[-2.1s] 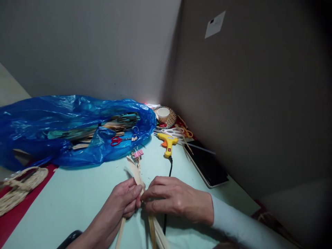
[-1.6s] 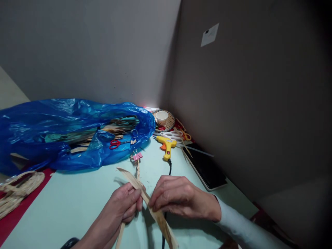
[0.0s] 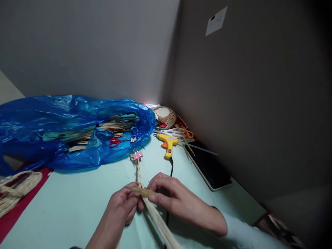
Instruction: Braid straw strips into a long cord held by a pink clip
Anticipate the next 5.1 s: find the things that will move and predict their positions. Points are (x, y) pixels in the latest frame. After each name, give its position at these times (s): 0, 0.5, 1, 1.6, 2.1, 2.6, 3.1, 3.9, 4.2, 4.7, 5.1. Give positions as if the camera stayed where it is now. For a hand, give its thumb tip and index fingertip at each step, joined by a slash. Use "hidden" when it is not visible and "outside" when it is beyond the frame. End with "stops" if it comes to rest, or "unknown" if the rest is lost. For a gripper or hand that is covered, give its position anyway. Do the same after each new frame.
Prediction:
long straw strip: (150, 196) (157, 182) (151, 180) (160, 178) (160, 167) (160, 183) (158, 179) (157, 230) (165, 233) (157, 227) (155, 229)
left hand: (146, 191)/(142, 199) (146, 188)/(144, 199) (145, 193)/(144, 196) (145, 186)/(144, 201) (146, 184)/(147, 194) (145, 184)/(146, 189) (145, 182)/(142, 193) (145, 189)/(144, 187) (145, 188)/(144, 186) (143, 187)/(142, 194) (143, 187)/(138, 187)
right hand: (149, 195)/(151, 199) (157, 188)/(149, 184) (135, 196)/(145, 193) (149, 196)/(152, 186) (158, 168)/(155, 185) (148, 191)/(151, 196) (155, 185)/(157, 192) (145, 190)/(148, 199) (145, 188)/(147, 190) (147, 187)/(143, 196) (148, 186)/(143, 197)

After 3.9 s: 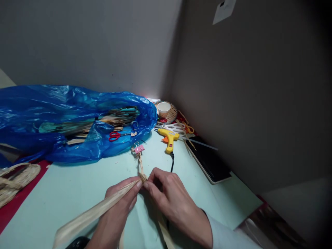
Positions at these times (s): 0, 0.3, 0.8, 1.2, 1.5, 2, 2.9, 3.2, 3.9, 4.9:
long straw strip: (160, 220) (168, 223) (160, 217) (158, 219) (159, 219) hidden hidden hidden hidden hidden
left hand: (147, 181)/(146, 179) (148, 180)/(146, 179) (145, 179)/(144, 186) (145, 179)/(140, 179) (142, 177)/(142, 180) (151, 181)/(143, 180) (144, 185)/(141, 198) (140, 190)/(142, 199) (147, 188)/(148, 197) (147, 185)/(145, 188)
right hand: (147, 182)/(150, 191) (147, 181)/(149, 182) (149, 179)/(145, 188) (150, 179)/(145, 189) (152, 179)/(147, 188) (146, 186)/(148, 191) (153, 186)/(149, 189) (150, 190)/(145, 194) (150, 199)/(144, 199) (144, 190)/(141, 193)

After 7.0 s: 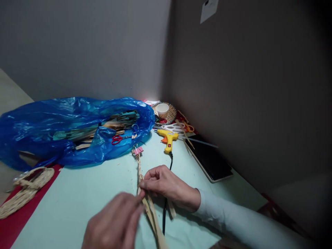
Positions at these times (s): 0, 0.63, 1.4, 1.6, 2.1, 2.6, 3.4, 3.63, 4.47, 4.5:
left hand: (137, 196)/(141, 192) (148, 189)/(150, 193) (148, 184)/(142, 204) (150, 184)/(142, 202) (147, 185)/(147, 195) (146, 188)/(144, 185) (143, 191)/(138, 201) (140, 195)/(136, 208) (142, 220)/(152, 204) (144, 222)/(154, 205)
right hand: (140, 186)/(142, 195) (142, 188)/(146, 191) (148, 186)/(150, 194) (151, 189)/(153, 194) (143, 209)/(137, 202) (142, 193)/(143, 196) (144, 191)/(147, 195) (147, 192)/(147, 197) (142, 194)/(145, 200) (141, 194)/(145, 199)

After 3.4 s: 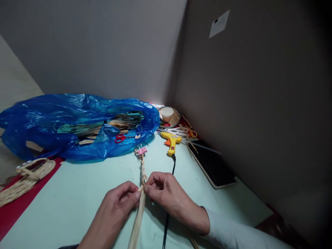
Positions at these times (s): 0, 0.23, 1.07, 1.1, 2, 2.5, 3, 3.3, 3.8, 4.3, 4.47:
left hand: (145, 190)/(139, 200) (142, 194)/(137, 207) (143, 221)/(153, 205) (144, 223)/(155, 206) (152, 187)/(150, 198) (152, 186)/(146, 204) (151, 190)/(152, 196) (150, 191)/(149, 184) (148, 191)/(143, 192) (147, 191)/(143, 200) (144, 191)/(142, 202)
right hand: (147, 189)/(149, 194) (149, 192)/(149, 196) (144, 192)/(147, 198) (144, 192)/(147, 198) (152, 190)/(148, 199) (151, 198)/(151, 204) (148, 199)/(149, 196) (142, 186)/(142, 191) (146, 192)/(148, 198) stops

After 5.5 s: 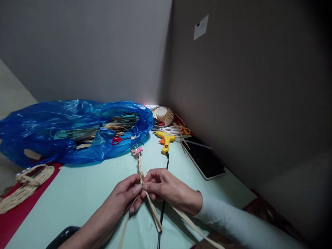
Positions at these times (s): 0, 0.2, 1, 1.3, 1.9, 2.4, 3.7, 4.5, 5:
braided straw cord: (141, 174) (140, 175) (140, 174) (140, 175) (141, 175) (140, 176) (138, 179) stops
left hand: (147, 184)/(147, 186) (146, 185)/(144, 190) (145, 183)/(142, 188) (147, 183)/(143, 189) (147, 189)/(143, 193) (145, 191)/(141, 194) (144, 190)/(142, 186) (142, 194)/(139, 187) (139, 197)/(137, 187)
right hand: (138, 188)/(145, 188) (139, 193)/(143, 192) (154, 187)/(148, 194) (146, 190)/(148, 194) (148, 192)/(148, 196) (149, 188)/(149, 191) (141, 193)/(142, 192) (141, 196)/(144, 199) (139, 192)/(138, 202)

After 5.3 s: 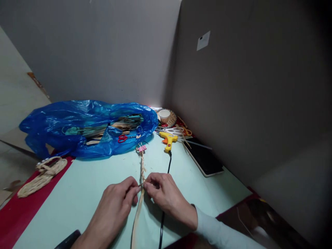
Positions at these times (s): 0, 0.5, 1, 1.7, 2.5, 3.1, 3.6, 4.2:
left hand: (141, 186)/(139, 197) (140, 213)/(149, 190) (149, 179)/(148, 184) (148, 181)/(145, 197) (152, 180)/(143, 196) (151, 179)/(144, 194) (151, 177)/(144, 193) (150, 179)/(147, 193)
right hand: (145, 183)/(145, 193) (146, 184)/(147, 194) (146, 182)/(146, 197) (154, 189)/(153, 200) (155, 194)/(155, 201) (151, 184)/(147, 186) (151, 184)/(148, 184) (148, 182)/(146, 183)

